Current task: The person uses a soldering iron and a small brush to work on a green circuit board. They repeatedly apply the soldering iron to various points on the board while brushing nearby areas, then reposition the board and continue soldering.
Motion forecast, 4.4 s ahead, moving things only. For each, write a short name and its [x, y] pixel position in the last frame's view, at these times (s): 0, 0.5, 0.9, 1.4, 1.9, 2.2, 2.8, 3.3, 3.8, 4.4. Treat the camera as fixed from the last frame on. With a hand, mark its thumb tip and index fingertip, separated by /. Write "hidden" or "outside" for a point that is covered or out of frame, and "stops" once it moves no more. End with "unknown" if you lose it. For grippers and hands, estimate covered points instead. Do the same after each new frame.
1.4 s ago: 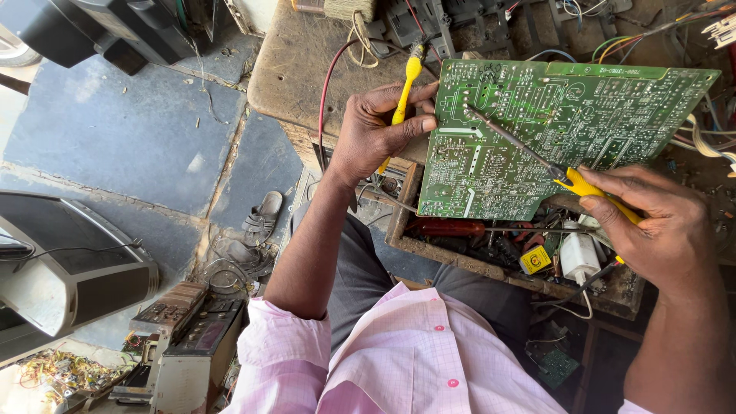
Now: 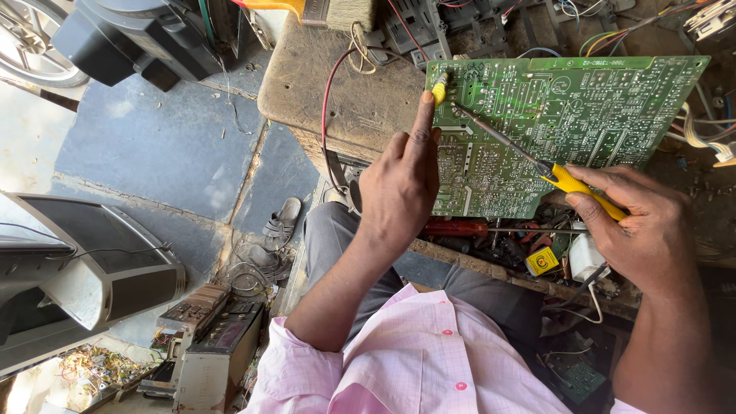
yellow-handled soldering iron: [554, 175] [551, 175] [620, 178] [592, 189] [565, 195] [565, 198] [560, 196] [556, 201] [550, 207] [560, 201]
small yellow brush: [437, 95] [445, 111] [435, 93] [411, 144] [392, 115] [397, 103] [398, 108] stops
left hand: [435, 150]/[422, 94] [440, 178]/[427, 112] [437, 164]/[442, 127] [426, 163]/[422, 131] [419, 122]/[400, 77] [427, 113]/[417, 67] [429, 121]/[423, 79] [430, 124]/[425, 84] [431, 124]/[426, 83] [431, 125]/[429, 91]
right hand: [570, 193]/[573, 162] [566, 194]/[571, 164] [633, 205]/[650, 183] [607, 213]/[621, 189] [576, 215]/[586, 195] [577, 218]/[588, 199] [573, 219]/[586, 197] [577, 223]/[577, 210] [569, 230]/[572, 213] [581, 224]/[584, 199]

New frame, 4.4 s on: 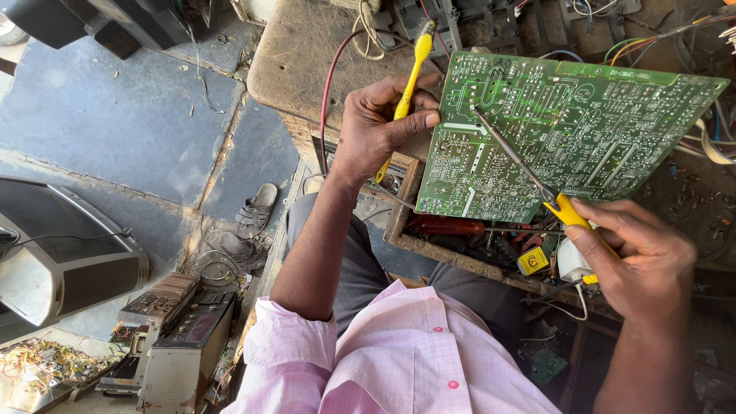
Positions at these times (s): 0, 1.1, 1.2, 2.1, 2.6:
green circuit board: [550, 133] [548, 133] [548, 133] [541, 128] [534, 123]
yellow-handled soldering iron: [557, 204] [561, 189] [561, 190] [559, 187] [561, 175]
small yellow brush: [405, 101] [407, 109] [407, 108] [406, 102] [390, 100]
left hand: [435, 121]/[434, 84] [437, 125]/[436, 104] [436, 126]/[435, 105] [434, 117]/[434, 86] [404, 104]/[401, 72]
right hand: [575, 227]/[580, 203] [579, 210]/[581, 187] [578, 211]/[580, 188] [574, 206]/[577, 186] [578, 195]/[581, 175]

